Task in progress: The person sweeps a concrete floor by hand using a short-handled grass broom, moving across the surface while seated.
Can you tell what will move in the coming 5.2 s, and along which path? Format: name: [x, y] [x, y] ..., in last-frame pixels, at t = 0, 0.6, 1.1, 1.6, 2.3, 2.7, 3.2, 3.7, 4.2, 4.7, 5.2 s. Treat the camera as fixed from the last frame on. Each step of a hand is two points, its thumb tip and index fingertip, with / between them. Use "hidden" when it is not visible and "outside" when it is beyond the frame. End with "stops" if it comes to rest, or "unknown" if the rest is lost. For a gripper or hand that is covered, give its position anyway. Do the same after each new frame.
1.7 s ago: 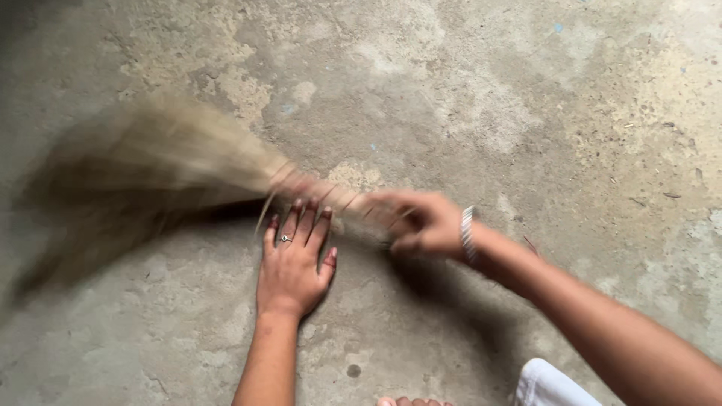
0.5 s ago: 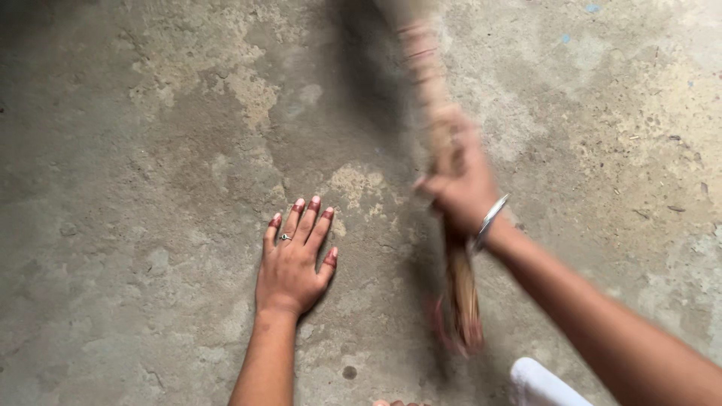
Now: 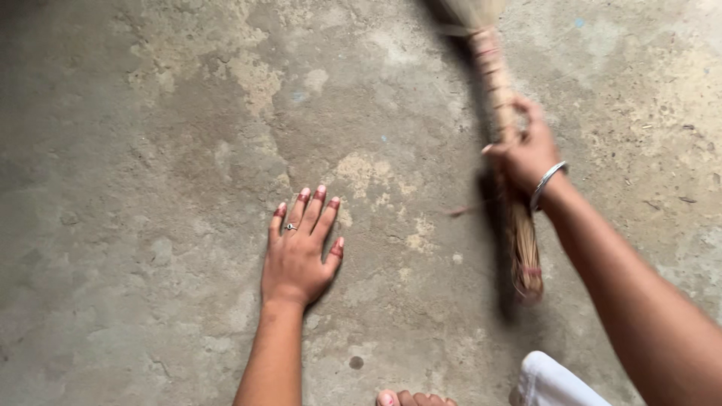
short-handled grass broom: [487, 54] [303, 152] [323, 86] [475, 49] [453, 61] [252, 127] [516, 44] [293, 158] [311, 96] [451, 64] [251, 216]
right hand: [480, 156]/[502, 102] [403, 231]/[374, 193] [397, 217]/[371, 199] [477, 151]/[483, 95] [490, 169]/[473, 116] [405, 216]/[356, 198] [486, 148]/[487, 102] [396, 230]/[365, 217] [383, 217]/[363, 188] [460, 163]/[451, 128] [392, 263]/[349, 258]

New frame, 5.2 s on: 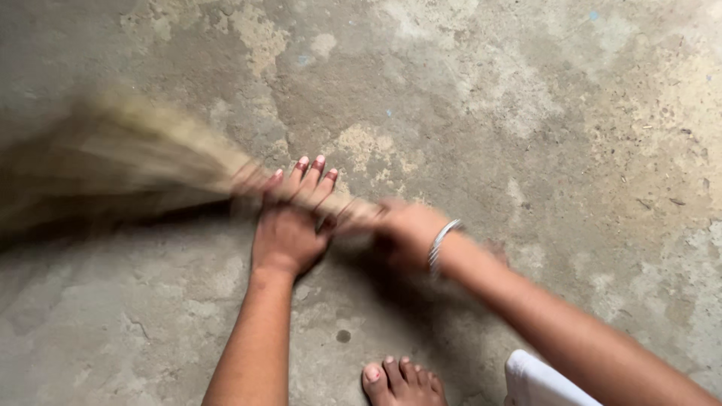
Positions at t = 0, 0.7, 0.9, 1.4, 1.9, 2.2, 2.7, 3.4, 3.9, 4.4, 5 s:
short-handled grass broom: [248, 180] [226, 192] [375, 82] [204, 159] [514, 21] [207, 193] [517, 22] [475, 42] [235, 193] [444, 25] [508, 23]
right hand: [389, 241]/[346, 232] [387, 227]/[344, 222] [444, 189]/[415, 155] [364, 227]/[330, 211] [479, 133]/[486, 85] [368, 249]/[323, 243] [483, 119]/[490, 71] [476, 148]/[470, 108] [387, 233]/[355, 231] [431, 163]/[429, 113] [475, 123]/[478, 83]

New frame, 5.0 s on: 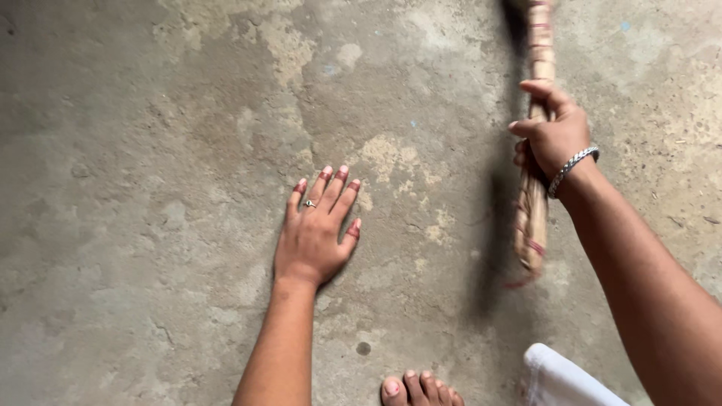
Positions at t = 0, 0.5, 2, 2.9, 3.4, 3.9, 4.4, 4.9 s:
short-handled grass broom: [540, 32] [287, 165] [259, 198] [376, 118] [393, 52] [542, 40] [236, 239] [474, 15]
left hand: [357, 221]/[356, 179] [355, 220]/[353, 178] [360, 219]/[353, 176] [354, 222]/[351, 179] [351, 221]/[351, 180] [335, 211]/[302, 174] stops
right hand: [502, 133]/[506, 92] [418, 238]/[374, 218] [411, 239]/[370, 233] [464, 213]/[427, 183] [438, 208]/[422, 171] [521, 143]/[523, 98] [396, 267]/[355, 261] [462, 162]/[473, 107]

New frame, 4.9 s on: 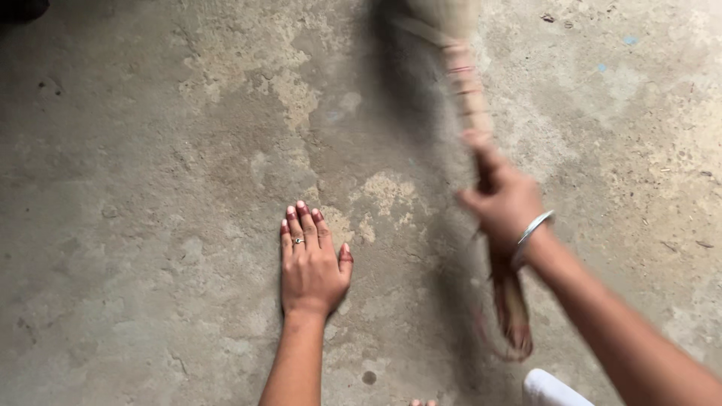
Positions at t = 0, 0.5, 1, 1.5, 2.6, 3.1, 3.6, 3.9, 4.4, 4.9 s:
short-handled grass broom: [461, 68] [393, 118] [221, 274] [471, 76] [248, 245] [494, 58] [442, 98] [489, 63] [454, 89] [241, 221]
right hand: [459, 195]/[466, 145] [461, 218]/[438, 188] [370, 305]/[338, 300] [447, 190]/[463, 149] [392, 279]/[358, 266] [472, 176]/[477, 144] [476, 177]/[462, 161] [482, 161]/[468, 146] [500, 174]/[479, 155] [388, 297]/[367, 268]

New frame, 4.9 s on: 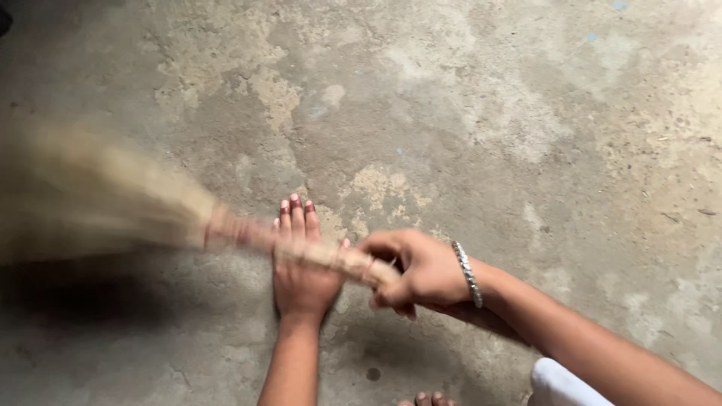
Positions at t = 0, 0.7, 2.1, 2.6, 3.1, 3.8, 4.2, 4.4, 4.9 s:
short-handled grass broom: [228, 227] [342, 93] [515, 39] [313, 156] [263, 114] [449, 37] [308, 145] [475, 44] [249, 221]
right hand: [384, 292]/[361, 263] [415, 221]/[406, 216] [470, 133]/[484, 118] [423, 238]/[402, 202] [373, 254]/[353, 211] [443, 160]/[446, 139] [419, 233]/[400, 189] [468, 132]/[477, 114] [390, 277]/[368, 225]

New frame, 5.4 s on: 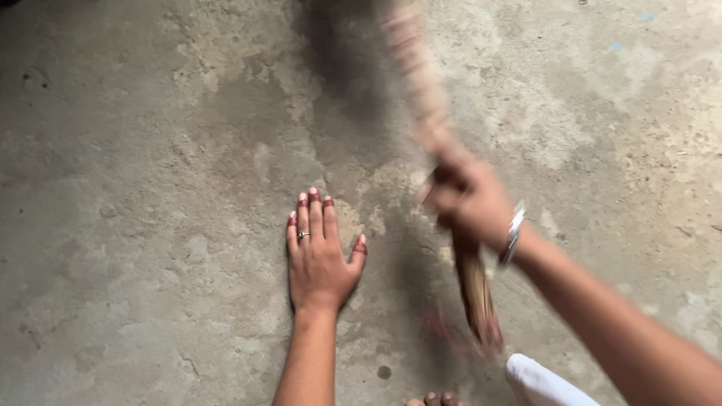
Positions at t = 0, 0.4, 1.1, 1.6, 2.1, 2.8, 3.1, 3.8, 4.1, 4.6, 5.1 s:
short-handled grass broom: [406, 41] [388, 89] [298, 175] [329, 56] [458, 49] [352, 103] [513, 19] [530, 34] [285, 121] [481, 36] [249, 229]
right hand: [424, 200]/[428, 164] [462, 205]/[445, 166] [427, 251]/[384, 232] [419, 213]/[386, 177] [480, 174]/[468, 128] [442, 204]/[415, 170] [482, 146]/[484, 96] [517, 140]/[516, 96] [418, 236]/[385, 223] [486, 147]/[482, 105] [403, 250]/[376, 246]

